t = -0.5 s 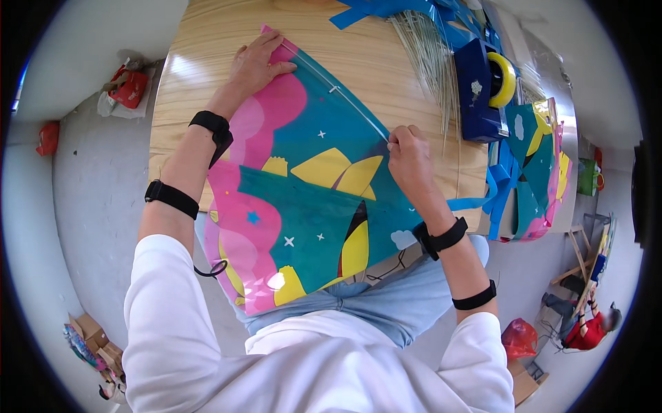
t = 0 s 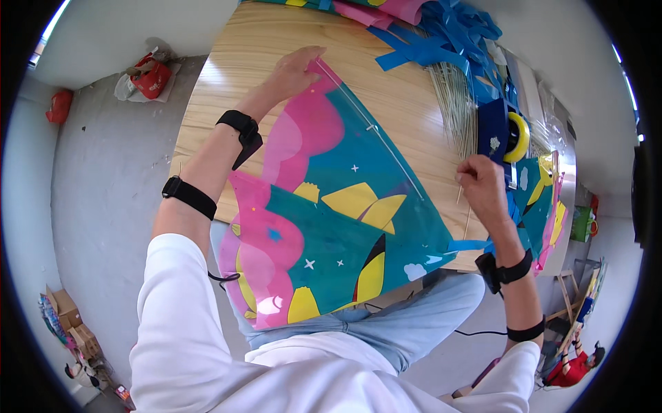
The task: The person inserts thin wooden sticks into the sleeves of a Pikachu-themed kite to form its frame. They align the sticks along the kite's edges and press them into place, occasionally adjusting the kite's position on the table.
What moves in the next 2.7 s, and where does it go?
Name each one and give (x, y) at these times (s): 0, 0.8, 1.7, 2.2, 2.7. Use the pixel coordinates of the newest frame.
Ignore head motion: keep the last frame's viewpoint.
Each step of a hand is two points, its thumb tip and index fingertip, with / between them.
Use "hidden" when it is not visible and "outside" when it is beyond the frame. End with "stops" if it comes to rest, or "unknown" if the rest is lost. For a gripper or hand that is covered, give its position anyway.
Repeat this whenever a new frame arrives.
thin wooden stick: (460, 192) hidden (350, 95) (352, 102) (372, 128)
left hand: (319, 77)/(323, 55) (324, 60)/(323, 59) (320, 61)/(320, 57) (343, 127)/(354, 98) (338, 127)/(350, 97)
right hand: (461, 177)/(463, 174) (332, 64)/(333, 63) (382, 122)/(379, 123) (382, 129)/(382, 129) (413, 175)/(412, 176)

